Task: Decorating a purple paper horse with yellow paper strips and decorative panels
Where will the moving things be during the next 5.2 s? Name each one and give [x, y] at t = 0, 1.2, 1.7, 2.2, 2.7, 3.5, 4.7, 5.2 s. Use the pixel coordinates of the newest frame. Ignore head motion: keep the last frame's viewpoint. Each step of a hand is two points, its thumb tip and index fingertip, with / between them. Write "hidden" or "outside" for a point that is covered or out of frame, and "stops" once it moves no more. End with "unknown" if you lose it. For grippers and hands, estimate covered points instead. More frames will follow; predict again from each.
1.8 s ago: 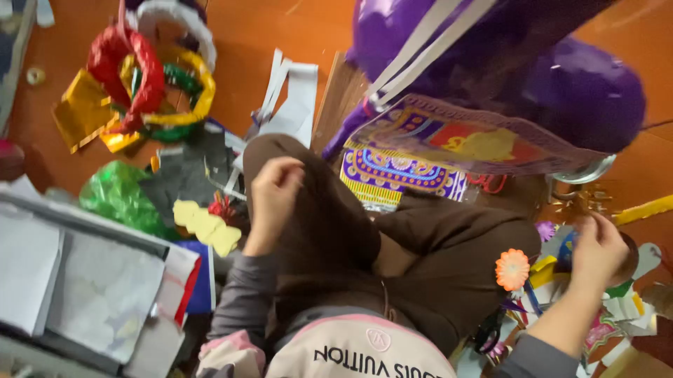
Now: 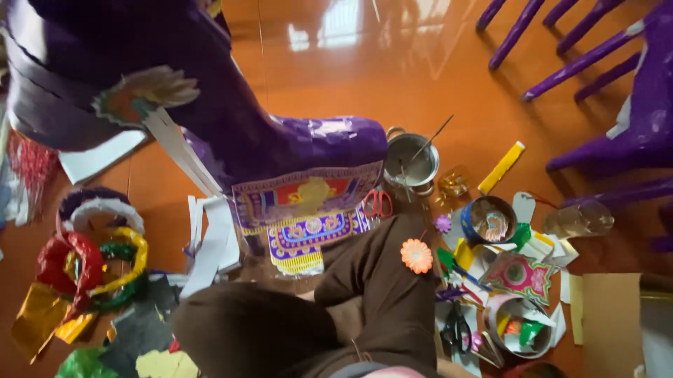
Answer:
yellow fringed paper strip: [502, 168] [502, 168] [501, 158] [487, 179] [294, 286] [293, 318] [292, 324] [286, 325]

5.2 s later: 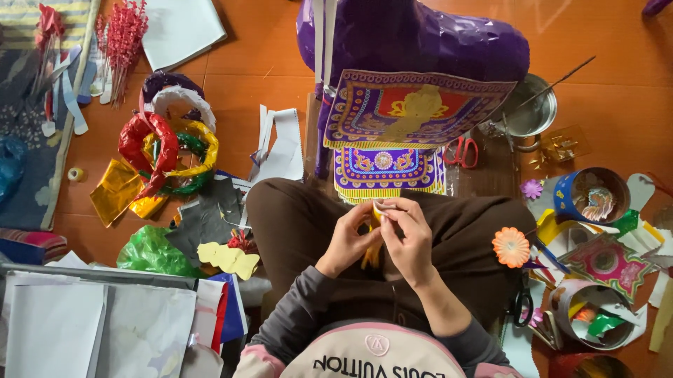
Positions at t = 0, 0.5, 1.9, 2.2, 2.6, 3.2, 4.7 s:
yellow fringed paper strip: [373, 233] [370, 232] [398, 253] [394, 221] [404, 204] [407, 189] [387, 181]
yellow fringed paper strip: hidden [361, 256] [191, 342] [245, 321] hidden hidden hidden
left hand: [390, 230]/[384, 201] [362, 208]/[370, 216] [272, 260]/[260, 241] [408, 211]/[403, 194] [416, 189]/[414, 200] [421, 194]/[416, 202] [397, 182]/[398, 179]
right hand: [381, 213]/[381, 212] [374, 219]/[378, 216] [387, 212]/[398, 200] [400, 172]/[403, 169] [414, 171]/[416, 166] [419, 161]/[420, 158] [388, 191]/[387, 189]

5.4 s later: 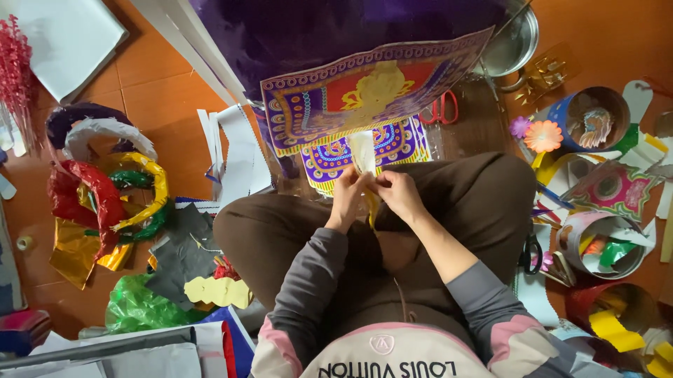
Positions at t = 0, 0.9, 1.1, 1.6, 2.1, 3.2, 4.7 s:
yellow fringed paper strip: [366, 173] [350, 168] [349, 165] [343, 156] [353, 159] stops
thin glue applicator stick: [494, 89] [494, 89] [482, 56] [461, 70] [474, 144] [364, 167] [487, 99]
left hand: [370, 174]/[369, 172] [355, 171]/[354, 167] [363, 171]/[357, 163] [350, 165]/[348, 162] [368, 180]/[360, 169] [371, 186]/[362, 178] [364, 184]/[359, 171]
right hand: [366, 184]/[371, 185] [439, 109]/[446, 107] [479, 83]/[479, 82] [445, 99]/[446, 85] [474, 139]/[469, 131] [381, 185]/[371, 168] [492, 137]/[491, 117]

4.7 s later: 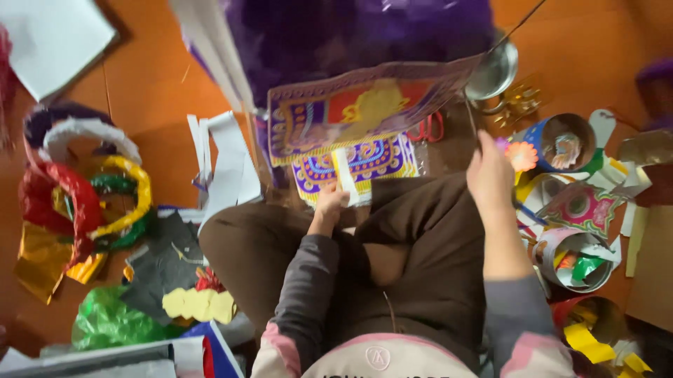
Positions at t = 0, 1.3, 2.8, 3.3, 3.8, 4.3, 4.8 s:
yellow fringed paper strip: [344, 174] [338, 178] [347, 176] [355, 175] [356, 192] [353, 188] [359, 176]
thin glue applicator stick: [471, 118] [330, 162] [352, 205] [472, 144] [338, 163] [322, 156] [497, 80]
left hand: [352, 195]/[348, 183] [341, 188]/[342, 189] [339, 180]/[347, 177] [354, 190]/[358, 189] [347, 187]/[351, 186] [343, 188]/[345, 190] [362, 204]/[355, 196]
right hand: [475, 154]/[473, 135] [347, 183]/[337, 162] [385, 238]/[370, 222] [472, 180]/[469, 170] [347, 174]/[342, 173] [337, 162]/[327, 165] [463, 122]/[467, 90]

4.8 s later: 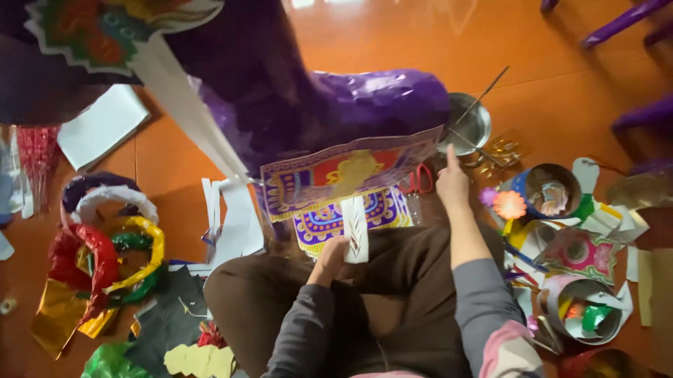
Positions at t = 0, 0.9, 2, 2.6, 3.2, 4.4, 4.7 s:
yellow fringed paper strip: [355, 228] [355, 217] outside outside outside outside outside
left hand: [359, 255]/[353, 247] [325, 252]/[313, 233] unknown
right hand: [446, 176]/[446, 149] [362, 239]/[371, 238] outside outside outside outside [314, 16]/[314, 14]

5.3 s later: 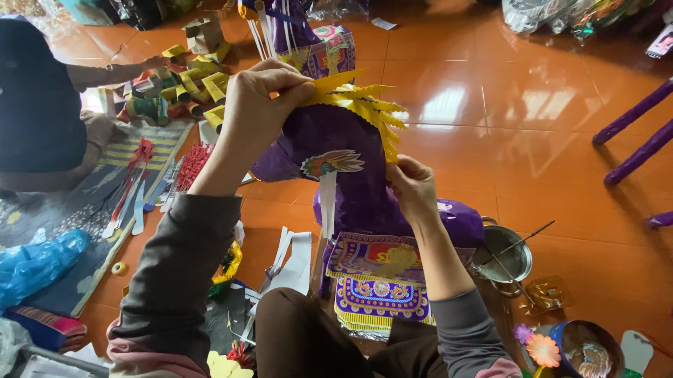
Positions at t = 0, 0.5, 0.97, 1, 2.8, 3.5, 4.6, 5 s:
purple paper horse: [387, 218] [387, 218] [387, 218] [387, 218] [387, 218] [395, 195] [381, 212] [390, 220]
yellow fringed paper strip: [366, 106] [365, 108] [365, 107] [365, 106] [406, 101] hidden [437, 142] [432, 158]
right hand: [389, 165]/[387, 167] [386, 175]/[383, 172] [390, 167]/[396, 145] [389, 168]/[393, 147] [485, 301]/[477, 313] [308, 253]/[327, 228] [397, 259]/[397, 254] [429, 249]/[435, 245]

